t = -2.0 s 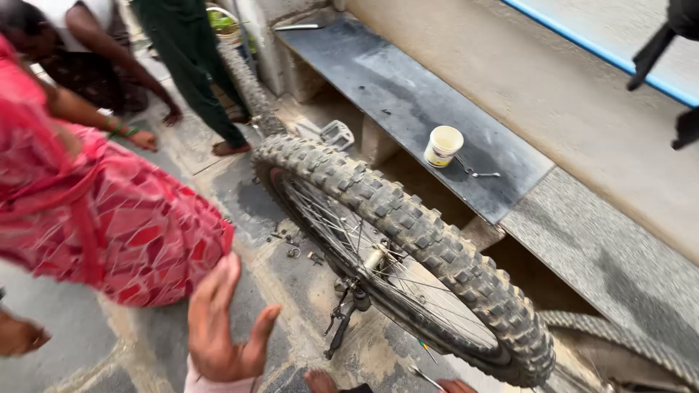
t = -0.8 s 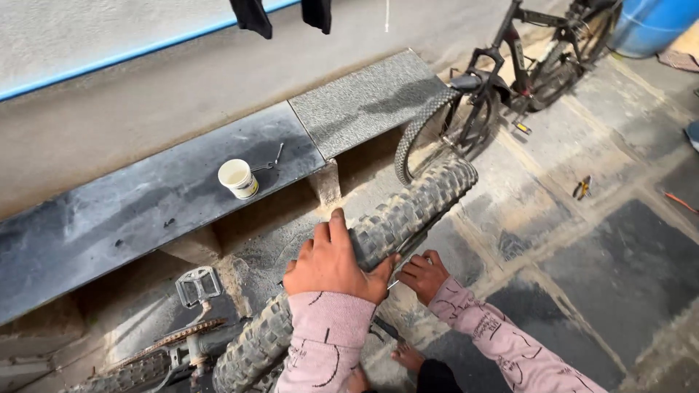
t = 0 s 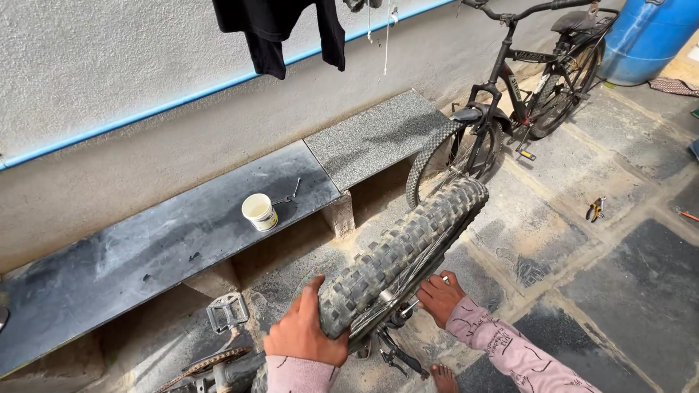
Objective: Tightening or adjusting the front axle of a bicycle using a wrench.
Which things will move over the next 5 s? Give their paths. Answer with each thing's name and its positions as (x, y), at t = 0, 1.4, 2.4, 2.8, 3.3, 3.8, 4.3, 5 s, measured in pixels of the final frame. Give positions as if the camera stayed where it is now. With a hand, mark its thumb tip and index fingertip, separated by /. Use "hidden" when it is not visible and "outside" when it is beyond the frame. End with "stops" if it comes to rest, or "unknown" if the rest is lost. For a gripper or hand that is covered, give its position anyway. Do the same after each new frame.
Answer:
left hand: (346, 330)/(321, 271) (337, 329)/(313, 293) (338, 322)/(315, 291) (340, 324)/(314, 293) (342, 322)/(316, 290) (341, 324)/(316, 293) (353, 335)/(308, 301) (333, 330)/(305, 297)
right hand: (422, 304)/(418, 295) (406, 306)/(422, 303) (415, 304)/(423, 293) (412, 301)/(419, 292) stops

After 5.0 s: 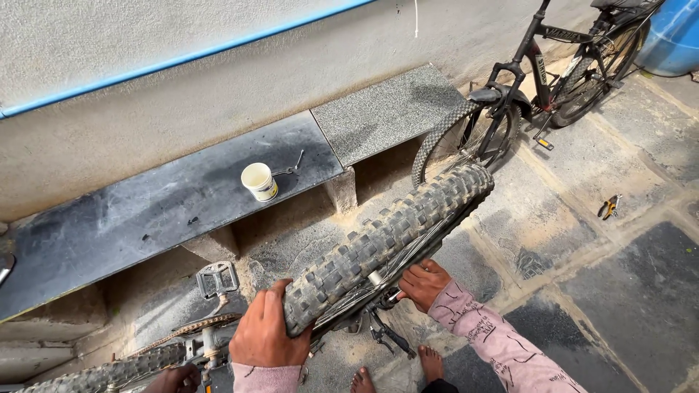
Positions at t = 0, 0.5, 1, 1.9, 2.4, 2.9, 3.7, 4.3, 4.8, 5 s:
bicycle front wheel with knobby tire: (374, 262) (372, 262) (374, 264) (368, 256) (372, 255) (367, 247) (366, 262) (366, 262) (372, 261) (374, 262)
left hand: (313, 316)/(286, 280) (310, 316)/(284, 280) (309, 319)/(284, 283) (302, 317)/(274, 277) (311, 303)/(280, 272) (333, 385)/(326, 383) (242, 377)/(245, 340) (287, 373)/(273, 326) (320, 318)/(291, 275) (312, 322)/(291, 288)

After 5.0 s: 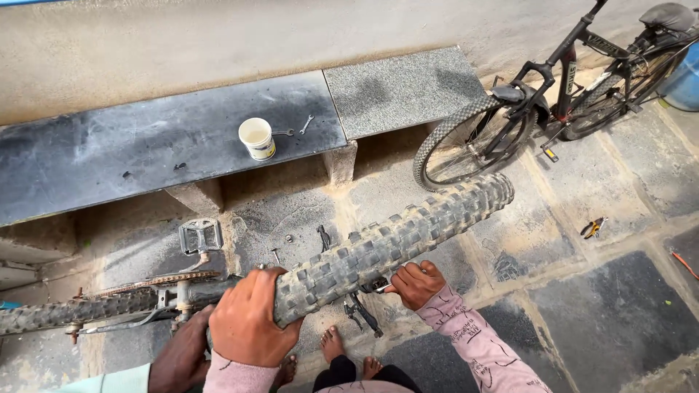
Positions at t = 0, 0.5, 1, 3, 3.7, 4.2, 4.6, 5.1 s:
silver open-end wrench: (398, 284) (395, 282) (397, 278) (404, 254) (412, 241) (405, 241) (403, 243) (408, 249)
bicycle front wheel with knobby tire: (366, 251) (370, 258) (378, 250) (348, 167) (363, 161) (364, 165) (359, 153) (368, 163)
left hand: (298, 309)/(282, 270) (301, 299)/(281, 272) (311, 295)/(289, 275) (171, 191)/(120, 192) (198, 209)/(156, 196) (209, 225)/(180, 205) (192, 215)/(173, 210) (209, 251)/(188, 235)
right hand: (383, 283)/(400, 281) (384, 283)/(404, 284) (387, 279)/(407, 281) (395, 264)/(425, 242) (397, 251)/(427, 239) (397, 243)/(412, 243) (400, 247)/(410, 243) (399, 258)/(413, 250)

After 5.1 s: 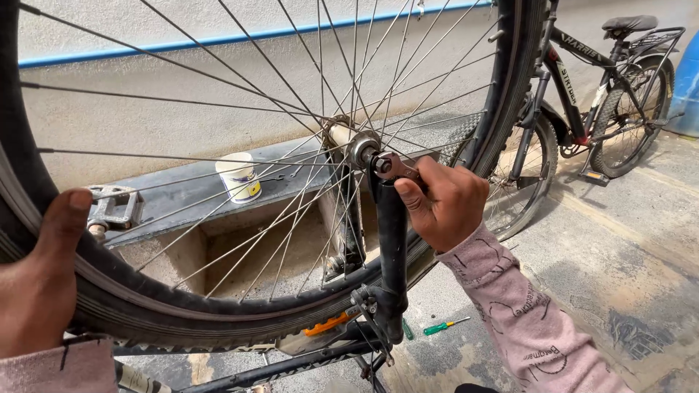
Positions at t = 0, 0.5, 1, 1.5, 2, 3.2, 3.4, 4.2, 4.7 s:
silver open-end wrench: (411, 175) (449, 157) (420, 143) (411, 162) (415, 175) (424, 174) (422, 175) (423, 186) (429, 182)
bicycle front wheel with knobby tire: (351, 141) (361, 142) (354, 152) (351, 160) (351, 165) (357, 154) stops
left hand: (75, 208)/(71, 212) (105, 241)/(14, 252) (121, 260)/(21, 286) (278, 195)/(257, 142) (273, 186)/(249, 153) (277, 192)/(257, 156) (275, 189)/(260, 154) (287, 195)/(264, 158) (289, 194)/(264, 158)
right hand: (396, 182)/(426, 191) (442, 161)/(478, 167) (410, 170)/(472, 127) (401, 191)/(461, 147) (396, 199)/(459, 167) (399, 185)/(456, 179) (399, 186)/(456, 185) (400, 192)/(442, 210) (414, 187)/(454, 191)

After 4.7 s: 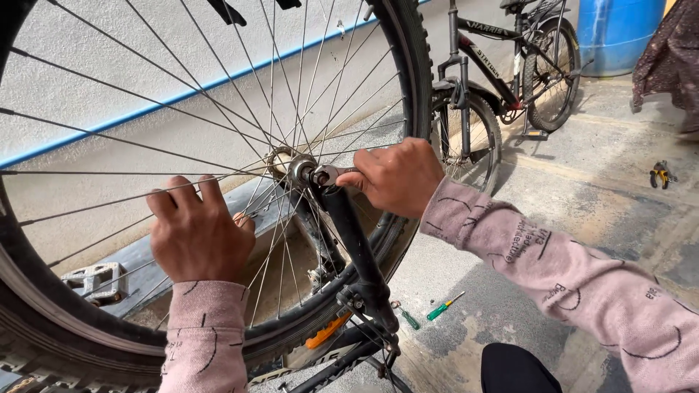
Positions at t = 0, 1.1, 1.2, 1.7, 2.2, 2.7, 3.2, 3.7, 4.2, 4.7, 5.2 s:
silver open-end wrench: (352, 174) (332, 164) (331, 162) (331, 159) (332, 160) (337, 165) (337, 174) (340, 174) (342, 184) (338, 189) (345, 207)
bicycle front wheel with knobby tire: (292, 167) (291, 171) (290, 170) (290, 166) (288, 164) (283, 165) (284, 156) stops
left hand: (237, 217)/(203, 191) (239, 224)/(208, 202) (243, 227)/(207, 207) (244, 225)/(209, 201) (241, 223)/(208, 199) (242, 225)/(204, 203) (240, 223)/(203, 196) (241, 220)/(198, 192) stops
right hand: (339, 181)/(376, 176) (334, 184)/(368, 134) (331, 183)/(367, 132) (329, 183)/(365, 130) (325, 181)/(363, 136) (323, 179)/(363, 162) (332, 166)/(359, 178) (318, 200)/(356, 184) (316, 209)/(357, 186) (322, 202)/(355, 191) (324, 211)/(352, 203)

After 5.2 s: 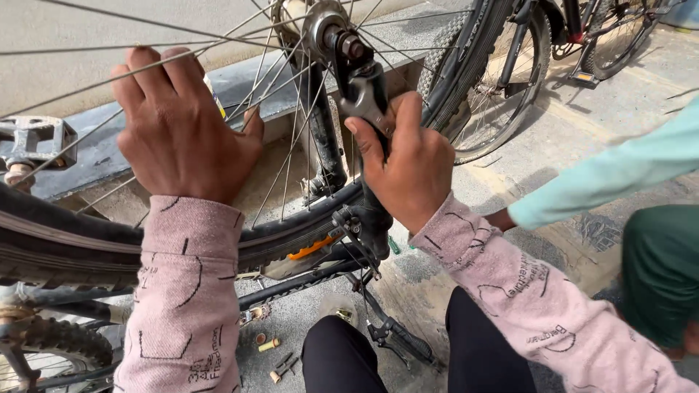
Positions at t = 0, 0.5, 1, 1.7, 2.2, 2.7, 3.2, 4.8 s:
silver open-end wrench: (380, 122) (393, 127) (407, 58) (381, 22) outside (386, 3) hidden hidden
bicycle front wheel with knobby tire: (310, 24) (308, 38) (306, 17) (311, 26) (306, 24) (303, 21) (239, 86) (287, 54)
left hand: (248, 109)/(176, 61) (246, 103)/(159, 43) (242, 100)/(174, 53) (255, 106)/(188, 59) (250, 107)/(181, 64) (248, 106)/(181, 66) (251, 107)/(189, 73) (254, 104)/(201, 77)
right hand: (351, 123)/(390, 119) (363, 138)/(406, 139) (383, 67)/(421, 67) (378, 55)/outside (377, 58)/outside (387, 42)/(383, 39) (458, 50)/(444, 62) unknown

